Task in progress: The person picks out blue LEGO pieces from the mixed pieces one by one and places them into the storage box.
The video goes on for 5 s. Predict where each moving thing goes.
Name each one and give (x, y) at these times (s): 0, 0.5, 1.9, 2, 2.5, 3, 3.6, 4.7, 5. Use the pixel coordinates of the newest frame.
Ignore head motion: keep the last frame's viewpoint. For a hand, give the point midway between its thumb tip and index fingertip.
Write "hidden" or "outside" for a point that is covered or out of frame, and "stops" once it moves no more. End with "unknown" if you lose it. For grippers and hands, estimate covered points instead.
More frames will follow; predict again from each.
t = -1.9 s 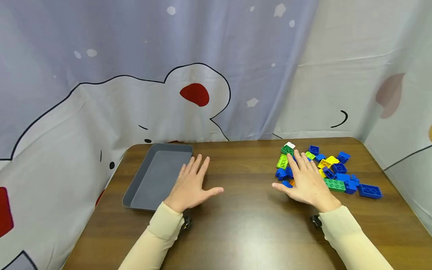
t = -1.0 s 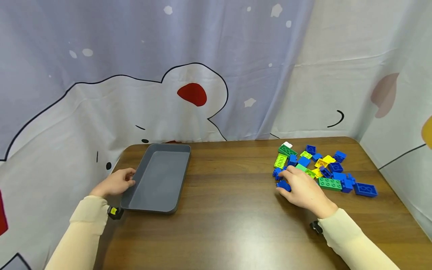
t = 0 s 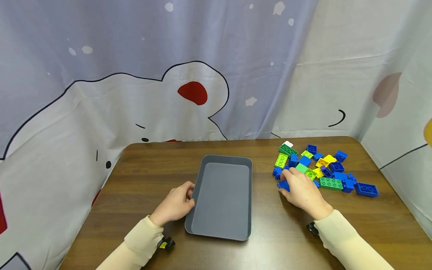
gray storage tray: (221, 197) (240, 201) (246, 201) stops
lighter blue narrow brick: (283, 186) (284, 187) (251, 200) (250, 202) (246, 210) stops
dark blue square brick: (277, 173) (277, 173) (277, 173) (277, 173) (277, 173) (277, 173) (278, 173) (275, 177) (267, 193)
left hand: (193, 193) (209, 197) (213, 191) stops
right hand: (277, 184) (276, 185) (243, 199) (241, 200) (251, 190) (266, 176) (271, 172) (268, 177) (260, 193)

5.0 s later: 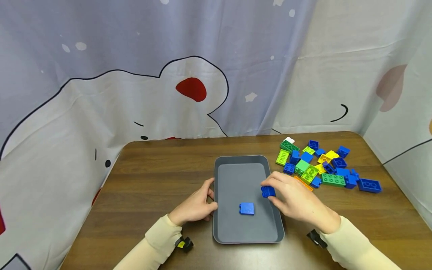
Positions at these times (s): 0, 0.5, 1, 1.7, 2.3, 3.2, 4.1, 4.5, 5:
dark blue square brick: (268, 191) (257, 217) (251, 224) (237, 230) stops
long dark blue brick: (370, 185) (370, 185) (370, 185) (370, 185) (370, 185) (365, 185) (366, 184) (326, 186) (274, 206)
right hand: (261, 191) (250, 217) (243, 225) (254, 215) (311, 183) (347, 178) (352, 182) (312, 184) (261, 205)

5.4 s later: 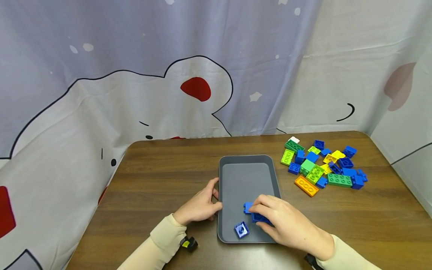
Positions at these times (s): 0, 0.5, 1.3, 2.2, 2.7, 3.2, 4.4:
long dark blue brick: (262, 218) (256, 228) (258, 231) stops
dark blue square brick: (357, 182) (357, 182) (357, 182) (357, 182) (357, 182) (357, 182) (305, 175)
right hand: (249, 217) (246, 228) (259, 218) (318, 181) (339, 181) (351, 182) (301, 175)

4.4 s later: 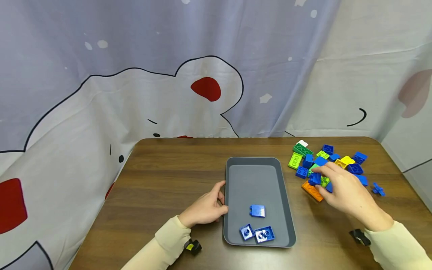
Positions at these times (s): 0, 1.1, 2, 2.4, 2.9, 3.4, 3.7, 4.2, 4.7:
dark blue square brick: (315, 179) (270, 209) (280, 219) stops
small blue brick: (308, 161) (308, 161) (308, 161) (308, 161) (308, 161) (308, 161) (308, 161) (310, 160) (300, 168)
right hand: (309, 179) (264, 207) (279, 184) (286, 173) (293, 162) (298, 159) (299, 159) (301, 158) (291, 166)

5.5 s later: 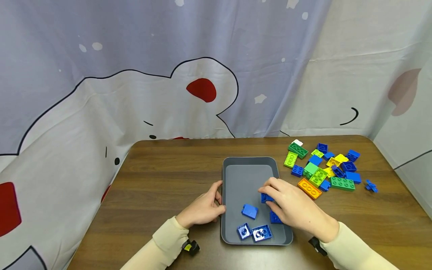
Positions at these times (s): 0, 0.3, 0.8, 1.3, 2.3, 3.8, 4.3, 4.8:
small blue brick: (267, 198) (265, 210) stops
blue cross-shaped piece: (371, 186) (371, 186) (371, 186) (371, 186) (371, 186) (322, 182) (286, 189) (271, 202)
right hand: (258, 197) (255, 204) (266, 198) (294, 187) (354, 181) (311, 181) (275, 188) (261, 189)

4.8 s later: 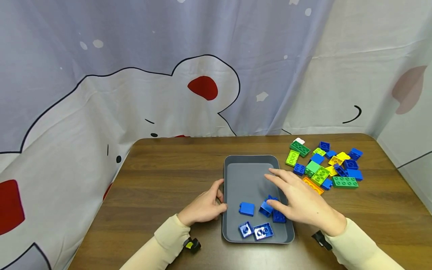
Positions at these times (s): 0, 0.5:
right hand: (262, 187) (277, 180)

